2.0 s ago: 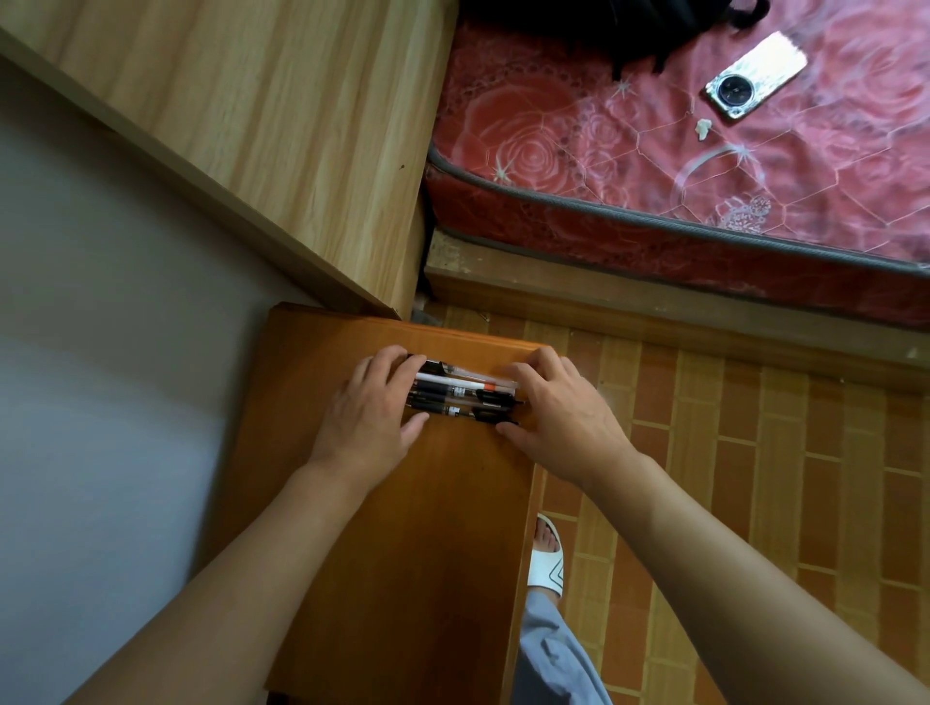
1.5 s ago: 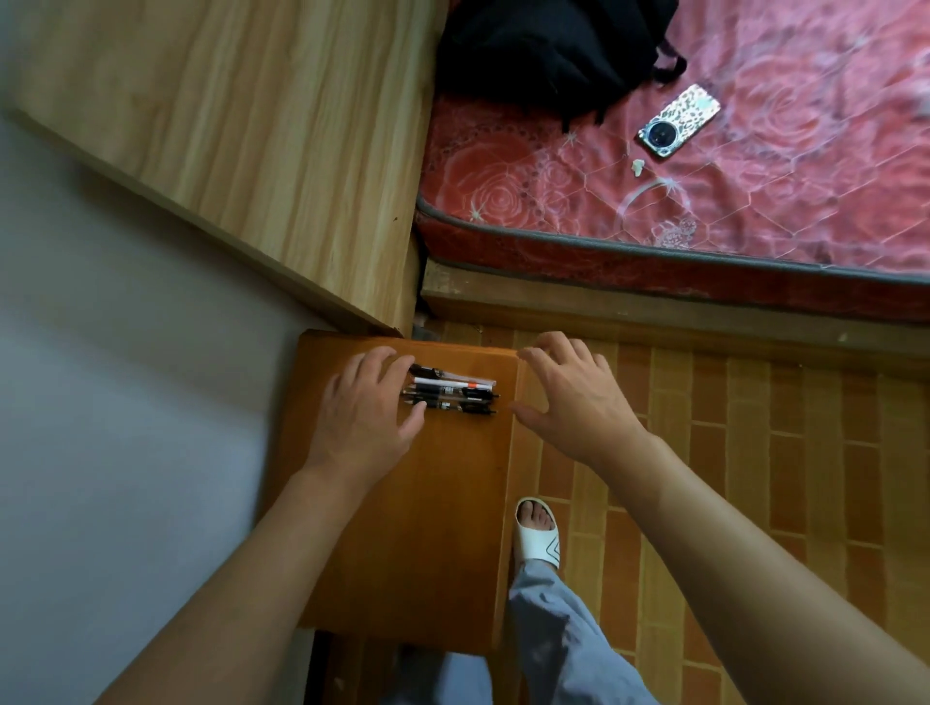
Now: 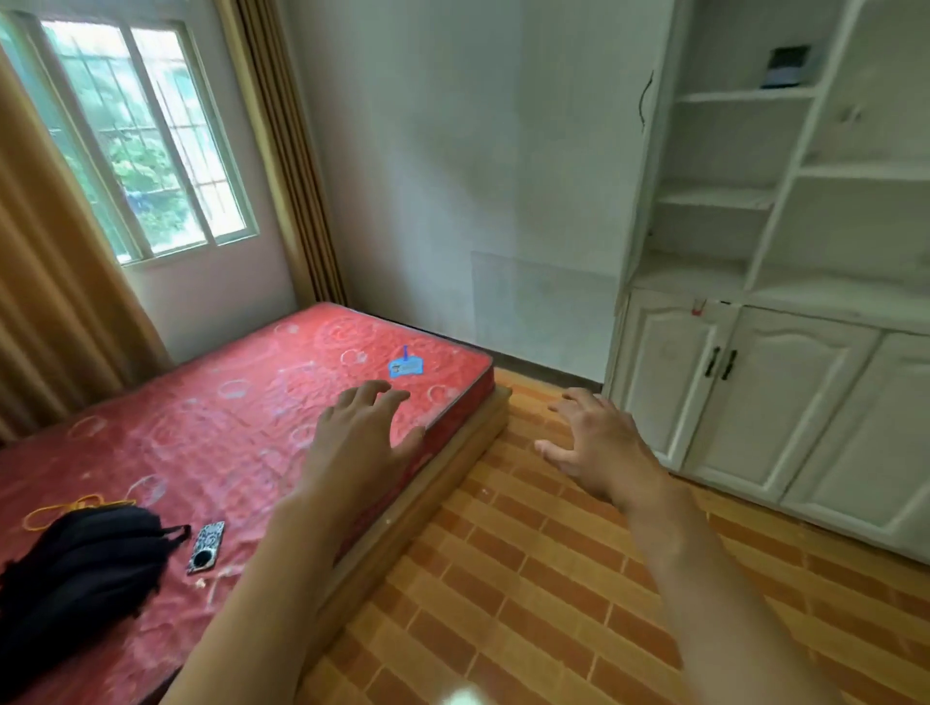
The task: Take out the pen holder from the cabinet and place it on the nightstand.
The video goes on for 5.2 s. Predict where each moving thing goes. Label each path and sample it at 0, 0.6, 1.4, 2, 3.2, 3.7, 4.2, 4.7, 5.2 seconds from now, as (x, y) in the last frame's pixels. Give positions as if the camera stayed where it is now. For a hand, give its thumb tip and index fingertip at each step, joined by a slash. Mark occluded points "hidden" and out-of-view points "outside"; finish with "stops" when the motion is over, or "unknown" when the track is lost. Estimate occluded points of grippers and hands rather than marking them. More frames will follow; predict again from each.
left hand: (421, 427)/(409, 391) (701, 324)/(670, 300) (814, 253)/(793, 238) (801, 211)/(787, 196) (782, 108)/(771, 93) (750, 89)/(744, 81) (748, 87)/(744, 93) stops
right hand: (534, 436)/(549, 398) (803, 350)/(812, 317) outside (900, 220)/(909, 207) (833, 91)/(829, 73) (773, 76)/(775, 58) (761, 56)/(766, 41) (767, 62)/(769, 51) (789, 52)/(770, 50)

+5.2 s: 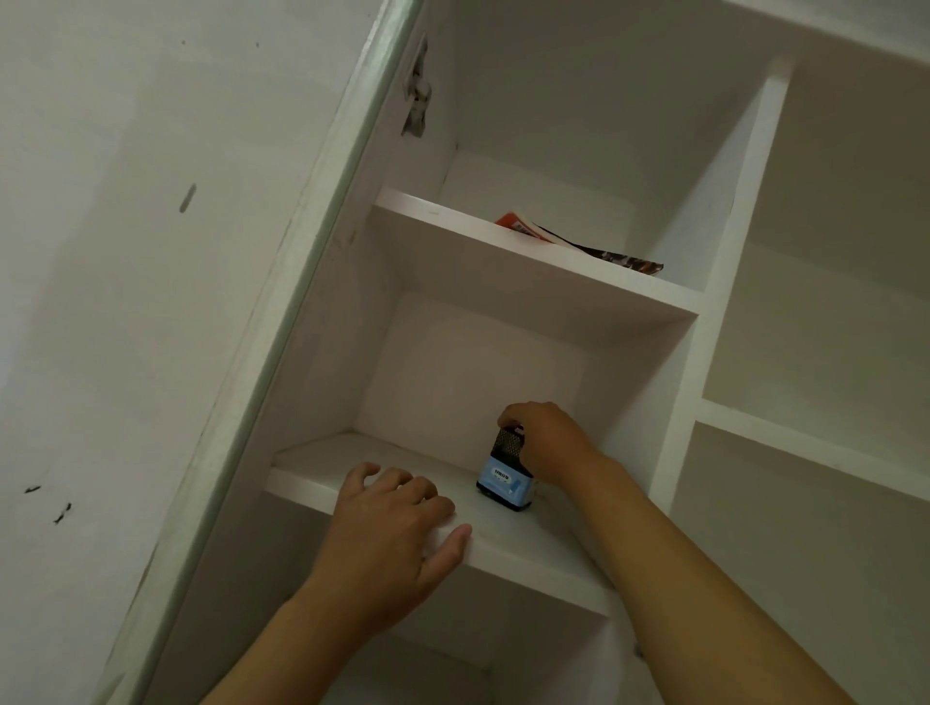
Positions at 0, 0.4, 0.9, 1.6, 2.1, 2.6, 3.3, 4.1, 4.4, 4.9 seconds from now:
black mesh pen holder with blue label: (507, 468) (499, 467) (512, 480) (509, 483) (530, 508) (594, 668) hidden hidden hidden hidden
left hand: (464, 519)/(451, 522) (465, 518)/(452, 516) (465, 520)/(453, 517) (462, 523)/(449, 517) (461, 538)/(452, 510) outside/(422, 687) unknown
right hand: (537, 445)/(503, 422) (514, 442)/(494, 426) (520, 433)/(506, 427) (490, 436)/(497, 432) (521, 469)/(517, 427) (615, 699)/(582, 554) unknown

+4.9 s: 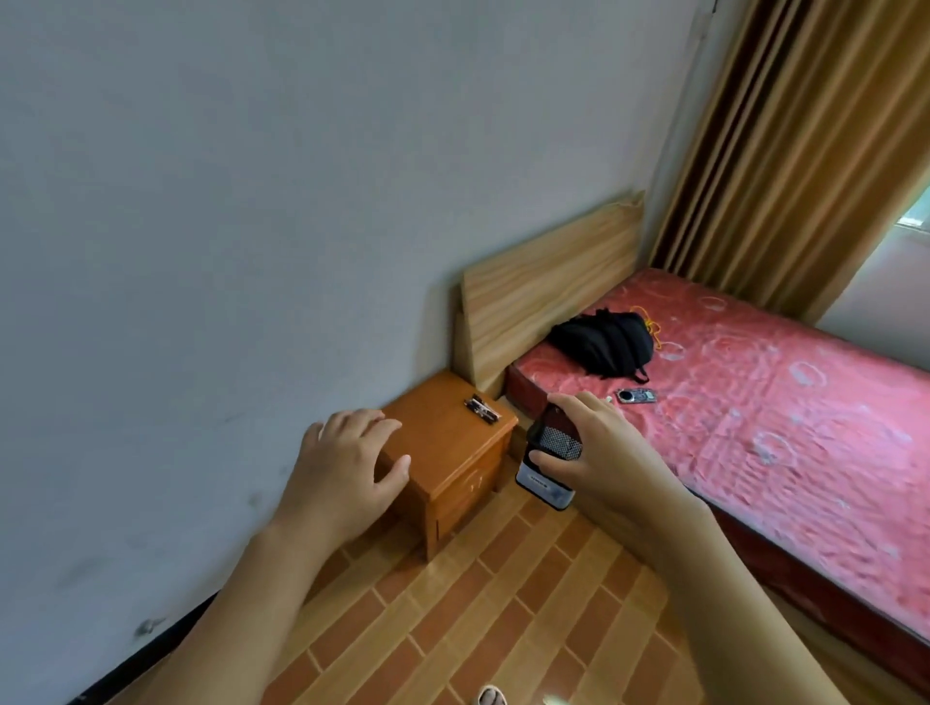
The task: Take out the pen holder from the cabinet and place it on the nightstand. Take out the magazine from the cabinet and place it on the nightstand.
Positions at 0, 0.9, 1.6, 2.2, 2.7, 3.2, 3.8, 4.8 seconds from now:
black mesh pen holder with blue label: (551, 458) (483, 311) (449, 309) (458, 352) (454, 373) (452, 375) (455, 370) (462, 315)
left hand: (406, 454)/(396, 427) (393, 312)/(387, 304) (394, 316)/(396, 315) (421, 362)/(421, 355) (431, 378)/(429, 372) (432, 380)/(430, 375) (429, 380)/(427, 372) (461, 320)/(463, 311)
right hand: (531, 449)/(550, 387) (473, 321)/(479, 291) (442, 320)/(452, 305) (454, 360)/(462, 348) (449, 380)/(458, 363) (447, 383)/(457, 365) (450, 380)/(460, 361) (485, 340)/(501, 326)

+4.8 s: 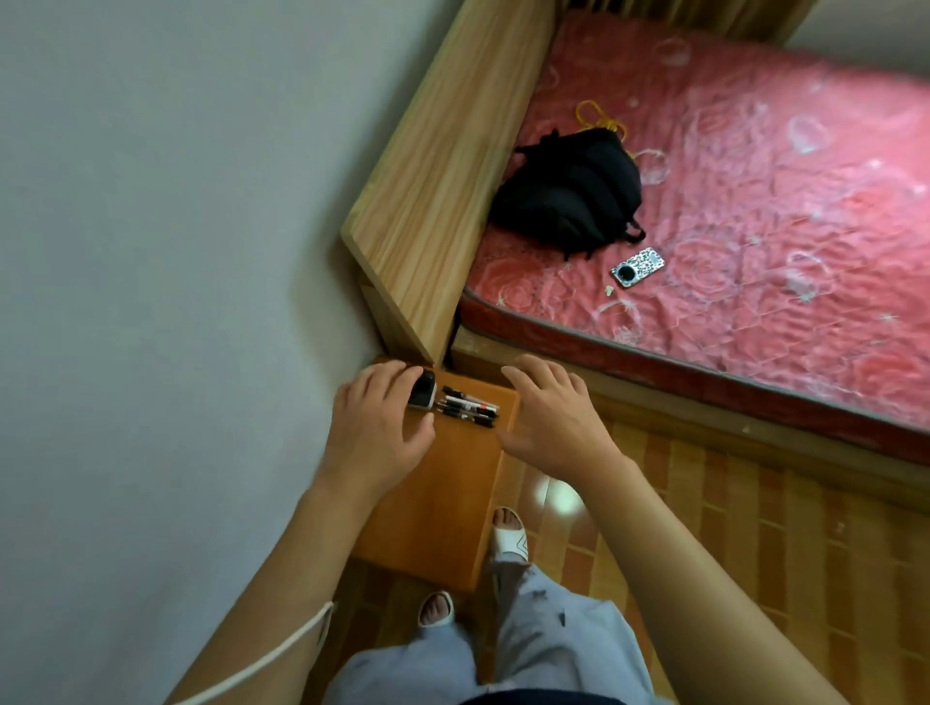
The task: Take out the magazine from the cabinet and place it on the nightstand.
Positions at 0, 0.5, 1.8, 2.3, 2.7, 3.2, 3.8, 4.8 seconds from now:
left hand: (430, 412)/(416, 371) (634, 517)/(641, 434) unknown
right hand: (497, 428)/(504, 365) (769, 596)/(808, 524) unknown

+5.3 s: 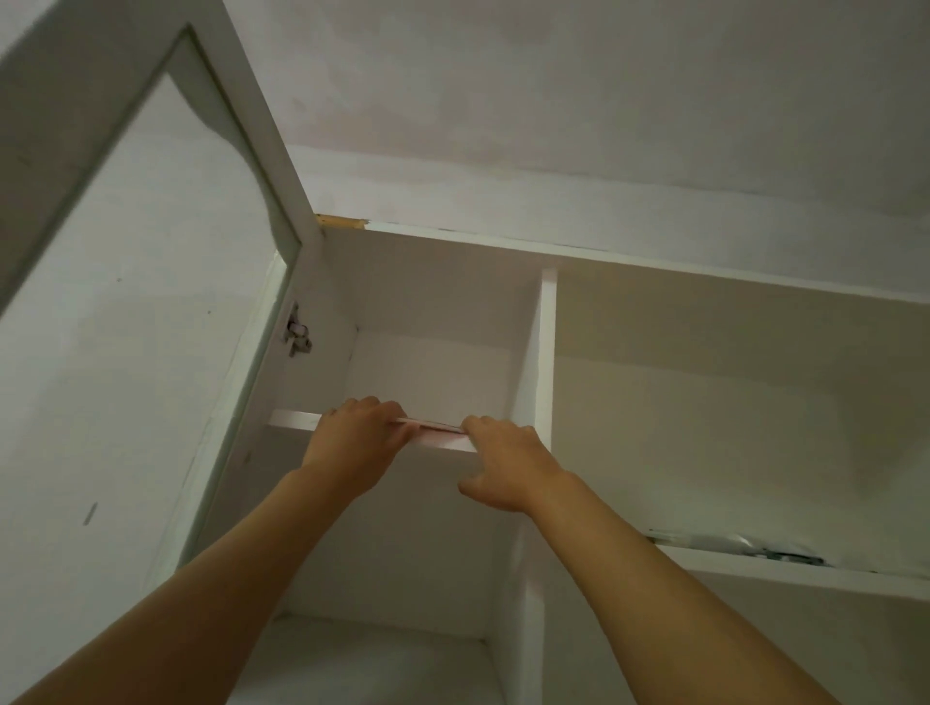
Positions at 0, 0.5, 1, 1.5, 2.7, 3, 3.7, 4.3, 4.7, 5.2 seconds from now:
magazine with red Chinese title: (434, 427) (419, 428) (428, 432) (417, 443) outside outside hidden hidden hidden hidden
left hand: (408, 421)/(400, 426) (406, 450)/(397, 439) (391, 443)/(380, 425) (381, 457)/(359, 419) outside/(355, 630) outside unknown
right hand: (465, 480)/(467, 444) (477, 428)/(484, 447) (469, 453)/(474, 436) (449, 463)/(473, 415) outside/(482, 619) outside unknown

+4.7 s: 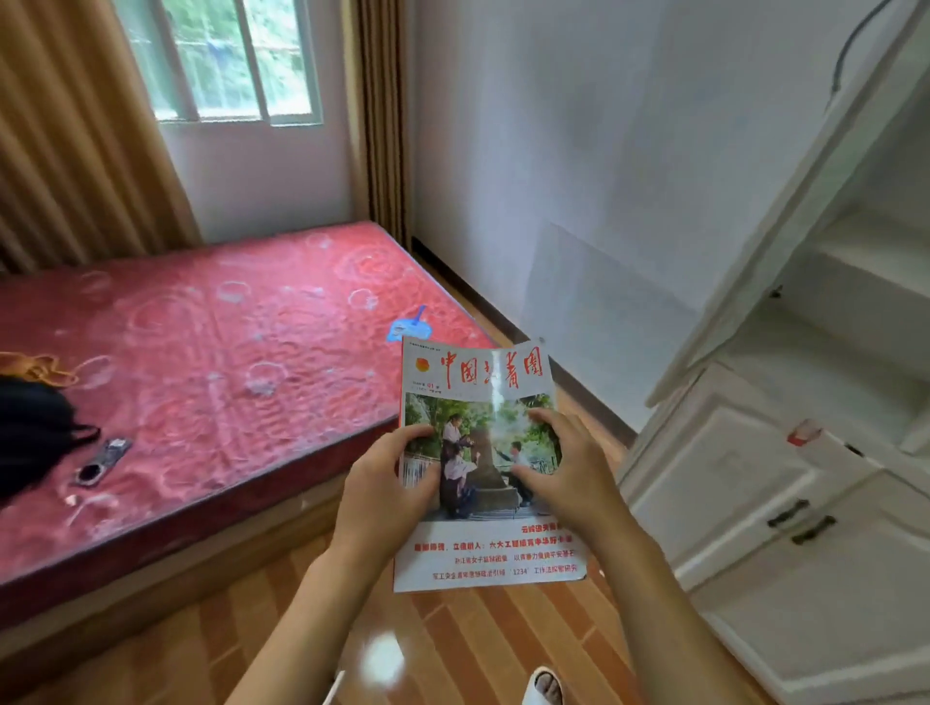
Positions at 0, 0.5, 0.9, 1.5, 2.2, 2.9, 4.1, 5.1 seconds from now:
magazine with red Chinese title: (482, 462) (153, 543) outside outside outside outside outside outside
left hand: (435, 467)/(429, 427) (69, 600)/(34, 560) outside outside outside outside outside outside
right hand: (510, 467)/(528, 412) (207, 516)/(192, 447) (8, 683)/outside outside outside outside outside outside

